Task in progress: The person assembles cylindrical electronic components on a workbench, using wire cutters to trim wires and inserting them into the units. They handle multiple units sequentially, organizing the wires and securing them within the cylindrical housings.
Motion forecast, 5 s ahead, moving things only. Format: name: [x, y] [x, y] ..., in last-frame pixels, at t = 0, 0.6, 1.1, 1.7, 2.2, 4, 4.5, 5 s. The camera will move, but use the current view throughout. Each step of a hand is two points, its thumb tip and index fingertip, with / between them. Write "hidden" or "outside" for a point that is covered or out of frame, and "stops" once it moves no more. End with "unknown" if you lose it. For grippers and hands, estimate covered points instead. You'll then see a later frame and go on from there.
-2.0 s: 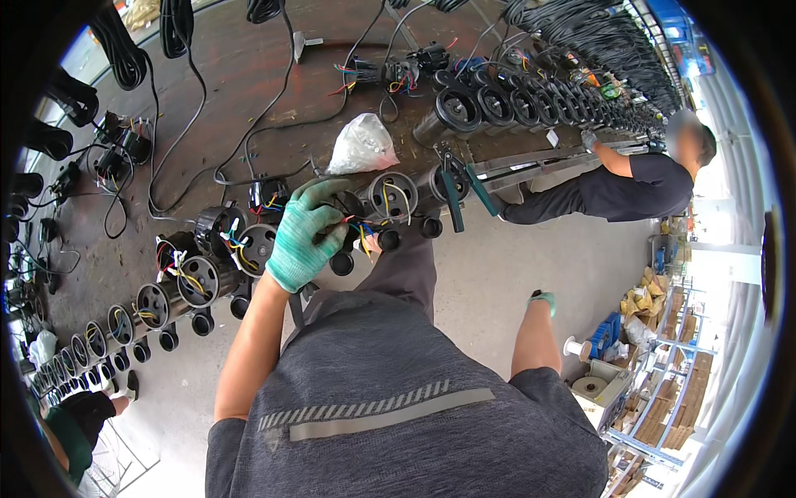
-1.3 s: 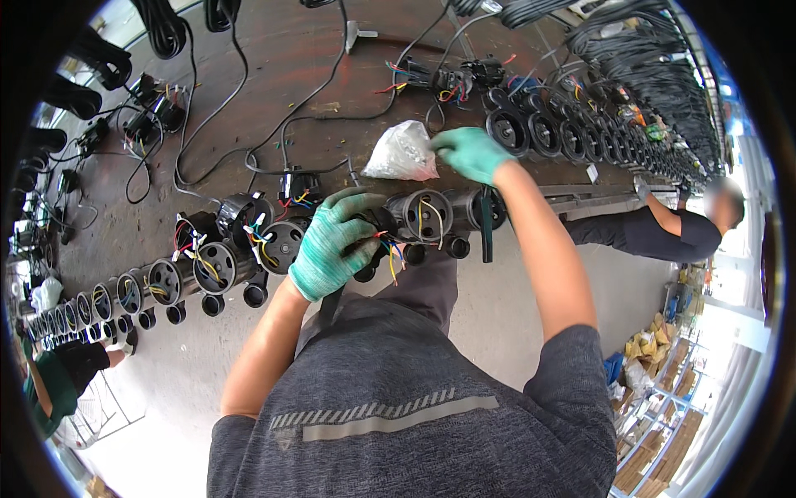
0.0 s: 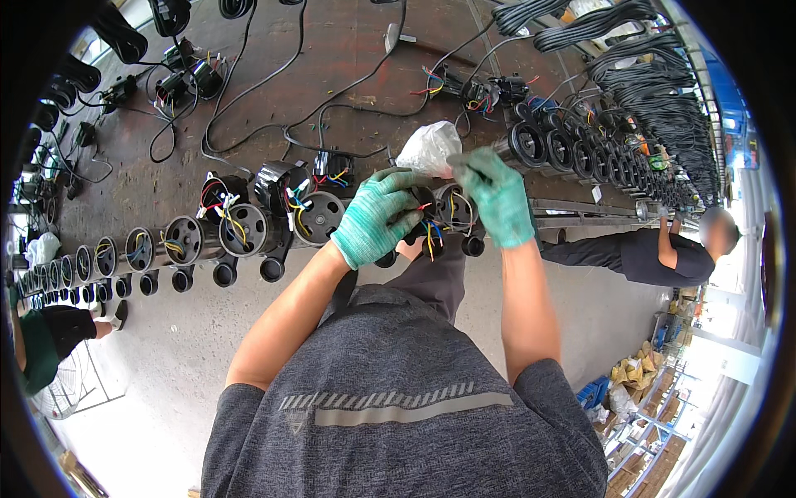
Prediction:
green-handled crimping pliers: [514, 215] [514, 215] [514, 215] [518, 221] [442, 238] [429, 233] [455, 248] [508, 199]
small white wire crimp cap: hidden [425, 206] [425, 208] [424, 207] [426, 207] hidden [426, 206] [402, 201]
right hand: [455, 171]/[450, 157] [432, 208]/[430, 197] [500, 186]/[496, 180] [499, 248]/[520, 205] [446, 267]/[462, 216] [431, 259]/[434, 227] [452, 272]/[448, 210] [497, 209]/[515, 176]

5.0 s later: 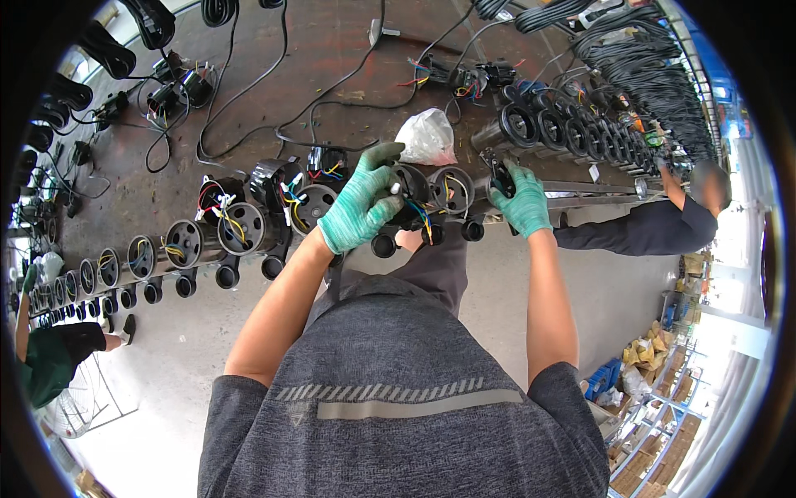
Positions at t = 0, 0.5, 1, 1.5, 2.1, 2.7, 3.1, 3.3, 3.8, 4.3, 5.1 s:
left hand: [399, 205]/[403, 189] [390, 183]/[400, 179] [411, 184]/[423, 162] [406, 182]/[420, 162] [400, 183]/[416, 164] [394, 196]/[410, 181] [398, 197]/[414, 182] [397, 197]/[413, 182] [407, 193]/[415, 176] [413, 196]/[418, 182] [414, 198]/[418, 185]
right hand: [493, 193]/[509, 158] [441, 226]/[435, 210] [419, 181]/[429, 170] [429, 209]/[433, 197] [426, 204]/[425, 188] [433, 195]/[427, 183] [430, 191]/[425, 181] [428, 189]/[424, 181] [426, 193]/[426, 184] [427, 190]/[428, 184] [431, 202]/[426, 184]

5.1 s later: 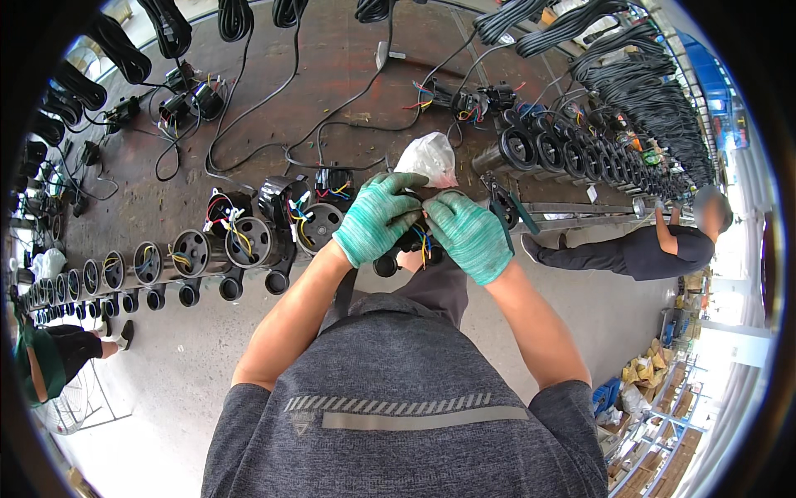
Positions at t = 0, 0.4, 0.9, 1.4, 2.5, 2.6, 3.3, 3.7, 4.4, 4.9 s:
green-handled crimping pliers: [506, 205] [506, 205] [506, 205] [506, 205] [506, 205] [506, 205] [506, 205] [506, 205] [498, 200] [467, 227]
right hand: [433, 222]/[428, 205] [430, 215]/[426, 218] [428, 241]/[435, 221] [436, 224]/[424, 205] [412, 179]/[417, 175] [415, 177]/[419, 172] [453, 186]/[448, 168] [434, 210]/[433, 199] [480, 211]/[497, 181] [468, 252]/[478, 205]

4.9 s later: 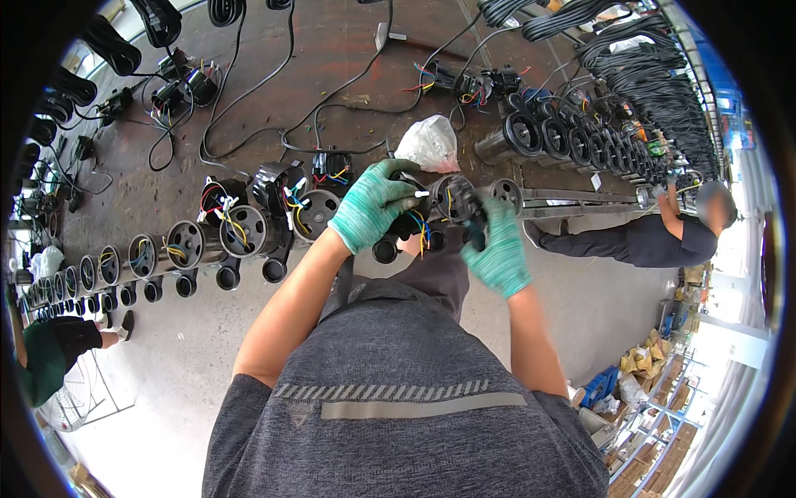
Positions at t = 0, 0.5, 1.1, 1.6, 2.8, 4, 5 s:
green-handled crimping pliers: [470, 215] [438, 225] [435, 220] [430, 221] [505, 195] stops
black motor cap with colored wires and power cord: [409, 209] [408, 212] [406, 210] [408, 209] [396, 192] [390, 174] [395, 159]
small white wire crimp cap: [422, 194] [422, 193] [421, 190] hidden [394, 157] [382, 139] hidden
left hand: [410, 204]/[417, 189] [408, 204]/[418, 186] [407, 206]/[415, 187] [410, 205]/[418, 189] [392, 168]/[397, 159] [388, 157]/[384, 146] [383, 144]/[394, 108]
right hand: [470, 240]/[482, 192] [445, 252]/[452, 198] [436, 250]/[448, 200] [429, 243]/[444, 206] [495, 200]/[512, 172] [457, 178]/[447, 181] [409, 140]/[406, 133]

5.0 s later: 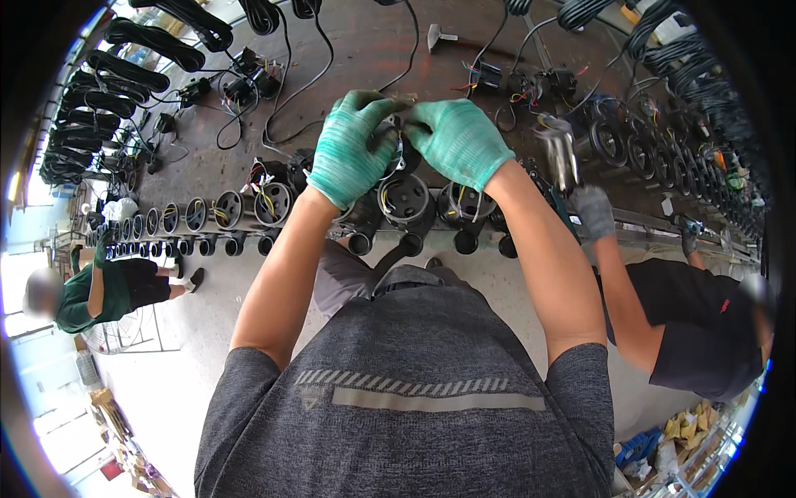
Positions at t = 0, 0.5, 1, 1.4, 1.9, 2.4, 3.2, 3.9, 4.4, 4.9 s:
black motor cap with colored wires and power cord: [398, 147] [368, 157] [376, 139] [359, 132] [366, 143] stops
left hand: [387, 133]/[394, 98] [366, 140]/[368, 133] [357, 127]/[369, 127] [356, 142]/[367, 138] [381, 163]/[388, 157] [388, 169]/[391, 160] stops
right hand: [409, 129]/[412, 122] [365, 132]/[373, 128] [403, 138]/[409, 128] [387, 219]/[394, 192] [414, 194]/[416, 183] [425, 201]/[428, 195] [396, 222]/[410, 203] [411, 188]/[416, 182] [411, 176]/[409, 167] [406, 178]/[407, 156]

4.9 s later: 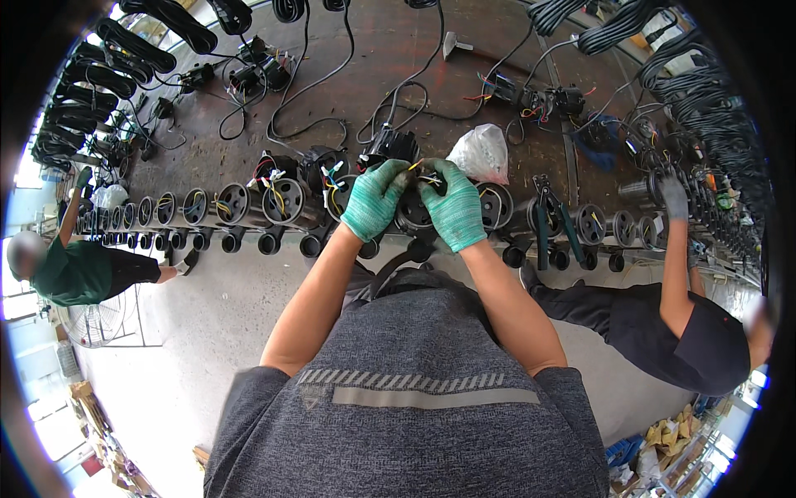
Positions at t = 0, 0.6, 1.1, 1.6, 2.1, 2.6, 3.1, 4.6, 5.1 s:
left hand: [404, 175]/[406, 166] [417, 179]/[419, 167] [413, 176]/[414, 165] [417, 179]/[418, 168] [417, 182]/[421, 170] [422, 184]/[426, 173] stops
right hand: [422, 185]/[425, 163] [451, 203]/[446, 191] [413, 213]/[430, 195] [432, 196]/[430, 204] [438, 199]/[437, 207] [445, 191]/[441, 176] [442, 186]/[440, 175] [439, 176]/[437, 175] [432, 181]/[432, 196]

